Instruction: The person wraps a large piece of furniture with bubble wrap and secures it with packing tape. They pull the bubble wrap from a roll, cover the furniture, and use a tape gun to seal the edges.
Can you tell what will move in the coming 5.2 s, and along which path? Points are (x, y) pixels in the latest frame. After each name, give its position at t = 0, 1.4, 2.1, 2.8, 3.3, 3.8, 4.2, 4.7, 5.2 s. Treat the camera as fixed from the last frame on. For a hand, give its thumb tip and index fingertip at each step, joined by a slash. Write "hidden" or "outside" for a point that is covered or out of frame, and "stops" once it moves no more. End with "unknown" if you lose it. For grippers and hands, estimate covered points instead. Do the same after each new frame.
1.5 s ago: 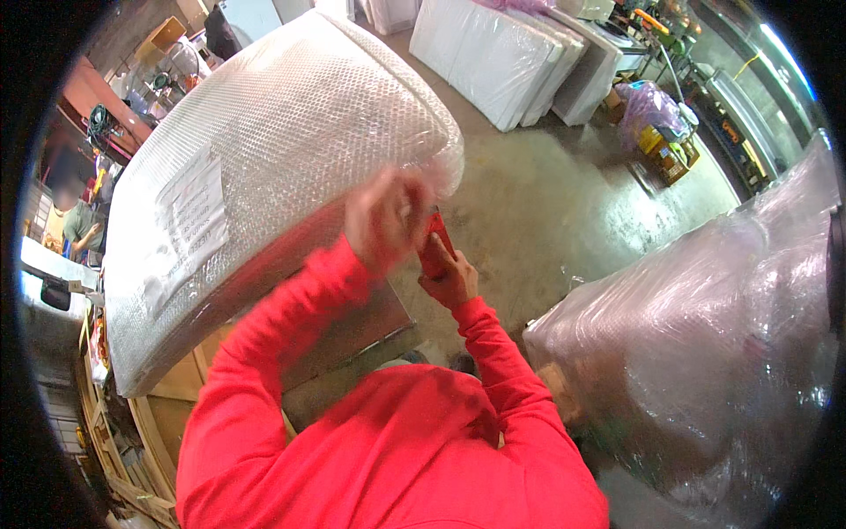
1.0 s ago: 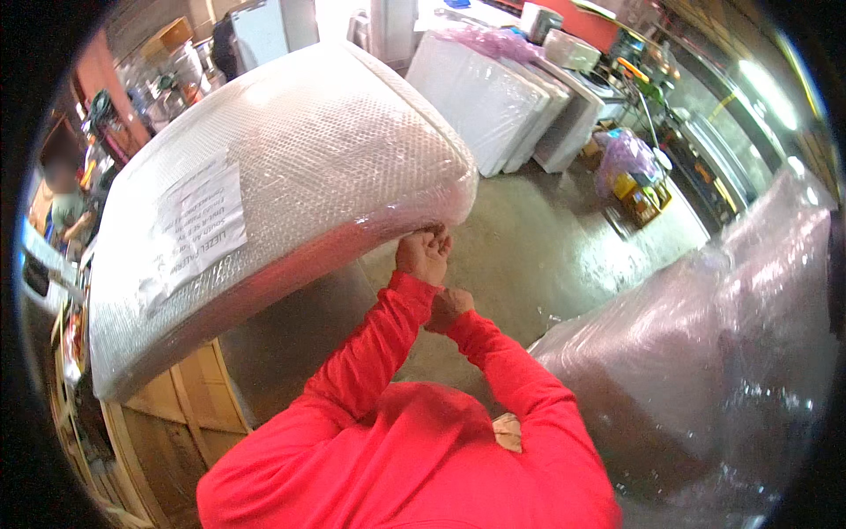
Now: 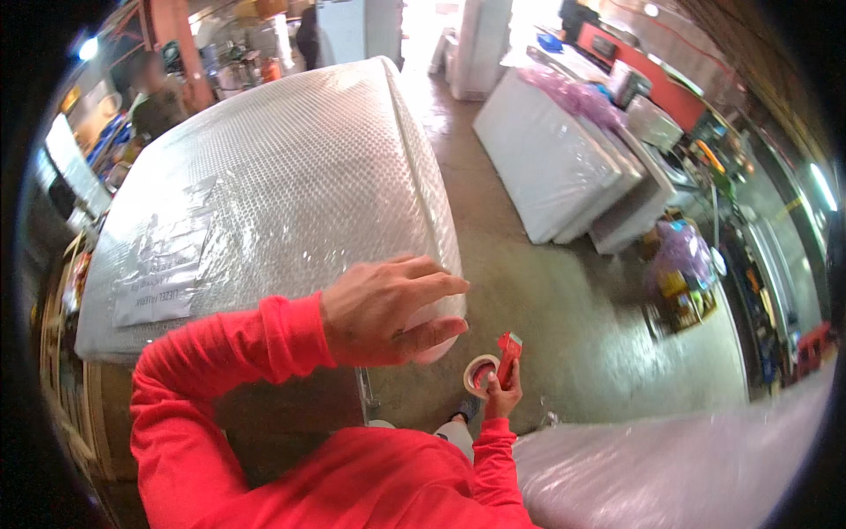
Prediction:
red tape gun with clear tape roll: (501, 365) (514, 284) (441, 300) (402, 323) (410, 305) (468, 279) (480, 243) (481, 221) (456, 227)
left hand: (452, 332)/(461, 283) (493, 275)/(492, 280) (327, 257)/(314, 264) (435, 236)/(408, 226) (371, 343)/(356, 314) (342, 365)/(339, 336) (442, 247)/(452, 256) (452, 216)/(456, 222) (405, 136)/(402, 141)
right hand: (492, 374)/(514, 358) (529, 301)/(523, 267) (459, 317)/(436, 289) (414, 339)/(385, 315) (421, 326)/(404, 324) (486, 290)/(459, 275) (500, 255)/(477, 232) (497, 233)/(484, 209) (471, 245)/(454, 217)

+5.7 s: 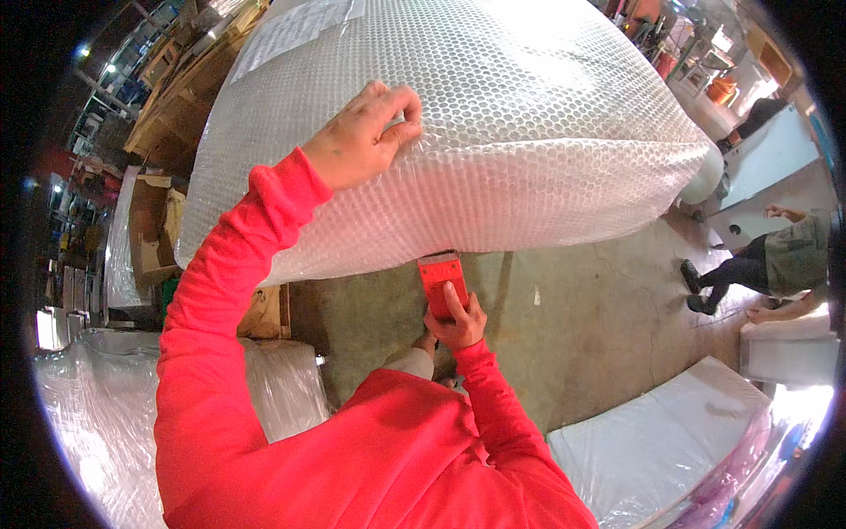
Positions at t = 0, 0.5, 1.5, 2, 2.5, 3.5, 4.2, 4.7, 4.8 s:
red tape gun with clear tape roll: (444, 287) (438, 288) (449, 280) (499, 373) (531, 350) (562, 259) (528, 254) (537, 264) (535, 278)
left hand: (409, 122)/(406, 115) (399, 133)/(401, 117) (402, 229)/(424, 216) (496, 307)/(495, 322) (543, 312)/(538, 317) (578, 83)/(575, 73) (627, 116)/(625, 102) (505, 218)/(526, 212) (505, 217)/(526, 213)
right hand: (431, 315)/(447, 284) (429, 315)/(442, 284) (443, 308)/(447, 281) (483, 395)/(509, 368) (513, 372)/(542, 353) (543, 288)/(575, 251) (514, 277)/(532, 244) (519, 279)/(526, 257) (521, 296)/(525, 269)

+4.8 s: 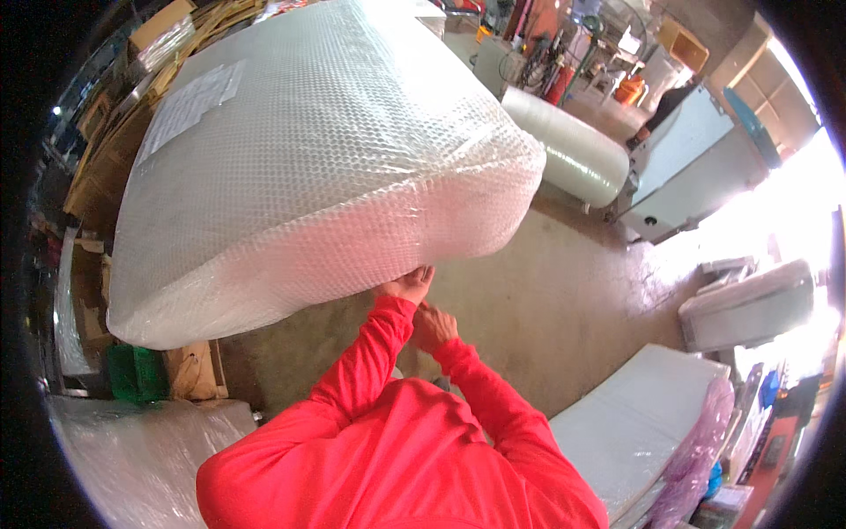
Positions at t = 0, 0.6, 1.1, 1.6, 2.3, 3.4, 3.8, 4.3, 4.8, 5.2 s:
red tape gun with clear tape roll: (420, 312) (458, 353) (243, 288) (145, 270) (313, 173) (533, 128) (551, 151) (497, 240) (466, 257) (501, 254)
left hand: (381, 260)/(404, 253) (412, 332)/(427, 334) (106, 323)/(116, 325) (127, 324)/(133, 324) (129, 306)/(127, 291) (368, 195)/(338, 169) (467, 189)/(444, 170) (522, 192)/(501, 173) (452, 285)/(442, 259) (422, 284)/(405, 262)
right hand: (410, 331)/(410, 305) (481, 377)/(457, 350) (284, 300)/(217, 267) (148, 274)/(142, 260) (346, 167)/(307, 175) (575, 129)/(526, 129) (580, 165)/(544, 143) (521, 251)/(493, 234) (481, 270)/(457, 258) (516, 259)/(501, 254)

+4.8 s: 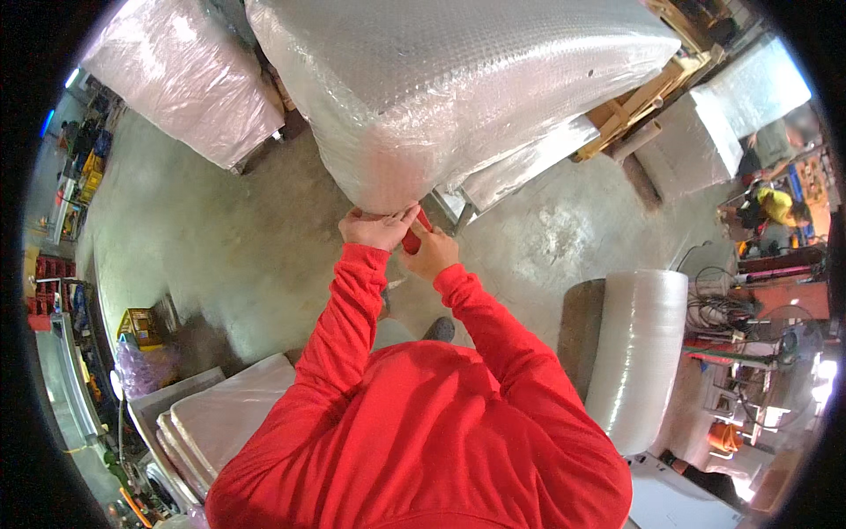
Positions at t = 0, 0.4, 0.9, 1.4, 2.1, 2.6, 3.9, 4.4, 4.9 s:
red tape gun with clear tape roll: (415, 230) (444, 283) (468, 322) (388, 283) (263, 217) (265, 123) (316, 180) (338, 131) (332, 135)
left hand: (360, 206)/(396, 197) (353, 175)/(378, 159) (458, 127)/(469, 80) (477, 184)/(493, 124) (235, 200)/(253, 210) (253, 110)/(256, 117) (362, 210)/(370, 203) (415, 195)/(424, 204) (383, 163)/(407, 180)
right hand: (404, 250)/(411, 221) (441, 302)/(447, 285) (459, 336)/(470, 315) (386, 295)/(393, 267) (278, 244)/(261, 209) (266, 150)/(264, 119) (299, 171)/(325, 192) (320, 125)/(354, 146) (312, 134)/(349, 147)

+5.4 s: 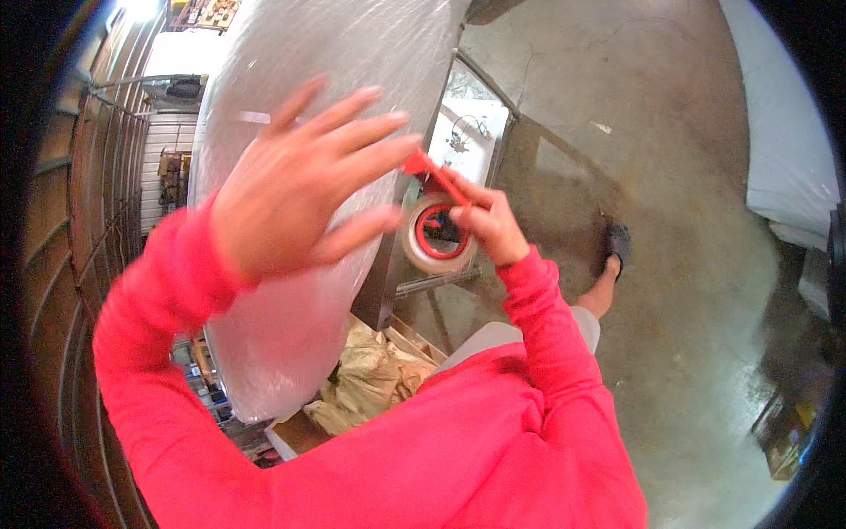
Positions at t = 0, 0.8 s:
red tape gun with clear tape roll: (439, 212) (364, 350)
left hand: (372, 213)/(391, 142) (180, 386)/(172, 329)
right hand: (456, 216)/(444, 177) (373, 365)/(354, 309)

